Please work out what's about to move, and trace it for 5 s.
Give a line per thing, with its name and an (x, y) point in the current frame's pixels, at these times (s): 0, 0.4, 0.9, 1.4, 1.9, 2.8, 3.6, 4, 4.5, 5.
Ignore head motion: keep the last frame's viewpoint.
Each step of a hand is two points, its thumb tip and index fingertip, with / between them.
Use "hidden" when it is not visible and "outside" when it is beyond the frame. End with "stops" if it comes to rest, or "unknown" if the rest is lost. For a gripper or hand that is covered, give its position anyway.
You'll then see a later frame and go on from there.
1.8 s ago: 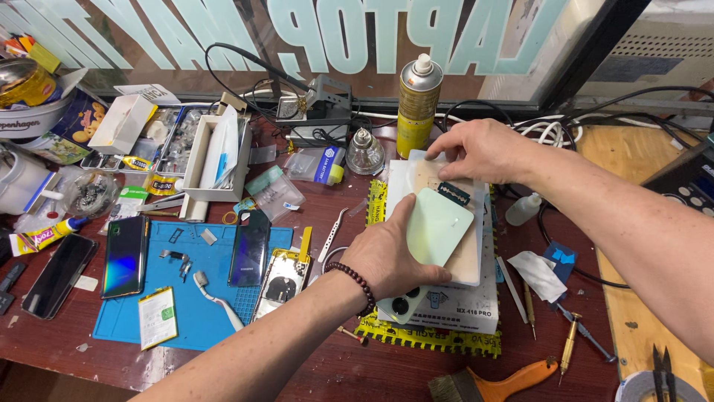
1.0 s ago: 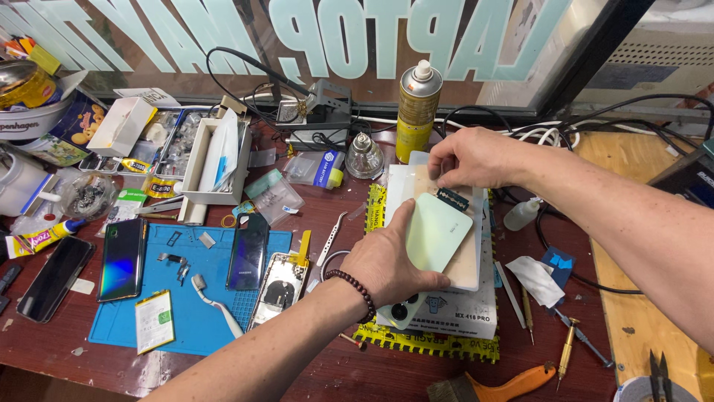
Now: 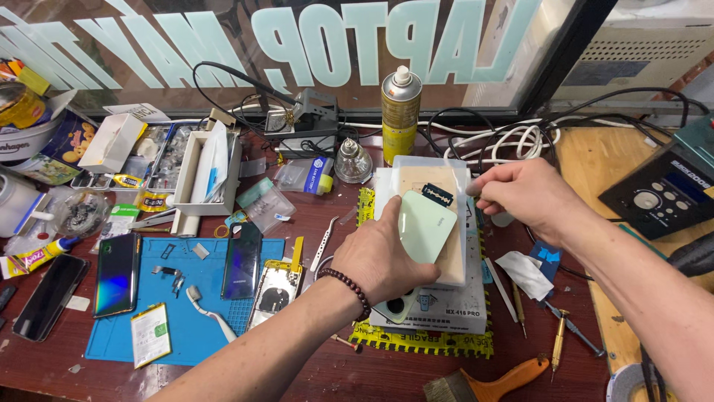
black razor blade: (437, 194) (436, 194) (436, 193) (435, 191) (435, 191) (450, 179) (442, 198) stops
right hand: (478, 192)/(468, 192) (442, 198)/(449, 198) (439, 200)/(451, 200) (439, 197)/(448, 195) (438, 197)/(443, 200) (450, 186)/(452, 190) (450, 201)/(452, 200) stops

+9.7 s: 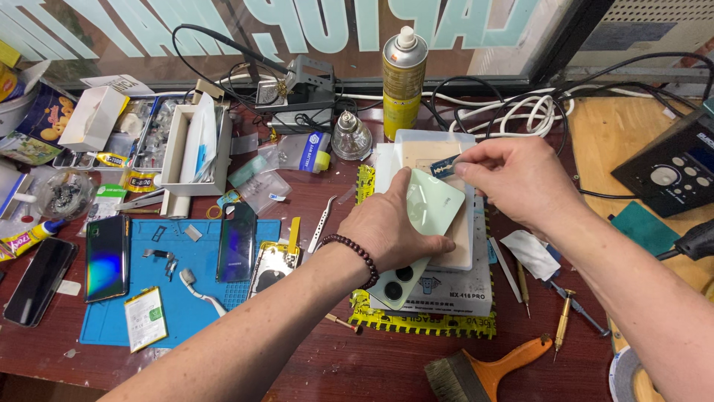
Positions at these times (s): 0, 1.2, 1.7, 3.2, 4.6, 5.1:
black razor blade: (445, 166) (443, 170) (443, 169) (443, 167) (431, 158) (431, 158)
thin clear plastic pry sheet: (457, 171) hidden hidden hidden (443, 169) (440, 171)
right hand: (460, 173)/(459, 167) (450, 177)/(452, 179) (450, 176)/(451, 178) (448, 181)/(453, 181) (446, 177)/(443, 178) (449, 179)/(451, 182)

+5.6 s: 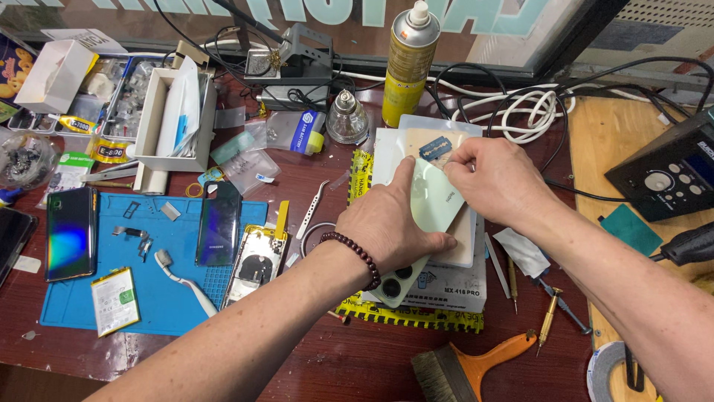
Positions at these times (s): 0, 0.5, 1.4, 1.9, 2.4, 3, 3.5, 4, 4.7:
thin clear plastic pry sheet: (442, 164) (447, 166) (446, 165) (456, 174) (501, 171) (476, 176) hidden hidden hidden
right hand: (451, 169)/(457, 171) (453, 172)/(453, 174) (454, 173)/(457, 176) (464, 180)/(468, 184) (504, 175)/(500, 172) (480, 171)/(475, 171) (443, 154)/(442, 136) (447, 167)/(451, 162) (447, 166)/(451, 161)

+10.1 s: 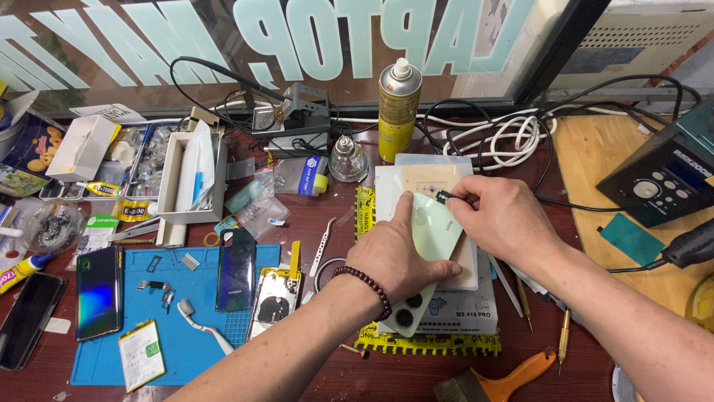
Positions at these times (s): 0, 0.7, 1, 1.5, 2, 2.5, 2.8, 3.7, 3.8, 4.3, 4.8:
black razor blade: (444, 197) (443, 198) (436, 195) (435, 194) (430, 192) (430, 193) (432, 190) (439, 193) stops
small translucent squeeze bottle: (520, 194) (520, 194) (520, 194) (520, 194) (520, 194) (520, 194) (520, 194) (507, 203) (506, 200) (489, 207) (483, 209)
right hand: (452, 202)/(456, 199) (450, 203)/(457, 201) (443, 201)/(450, 200) (443, 201)/(450, 198) (435, 201)/(445, 199) (437, 201)/(445, 197) (437, 197)/(443, 196) (505, 213)/(519, 183) (496, 208)/(509, 190) (470, 222)/(477, 192) (468, 221)/(480, 196)

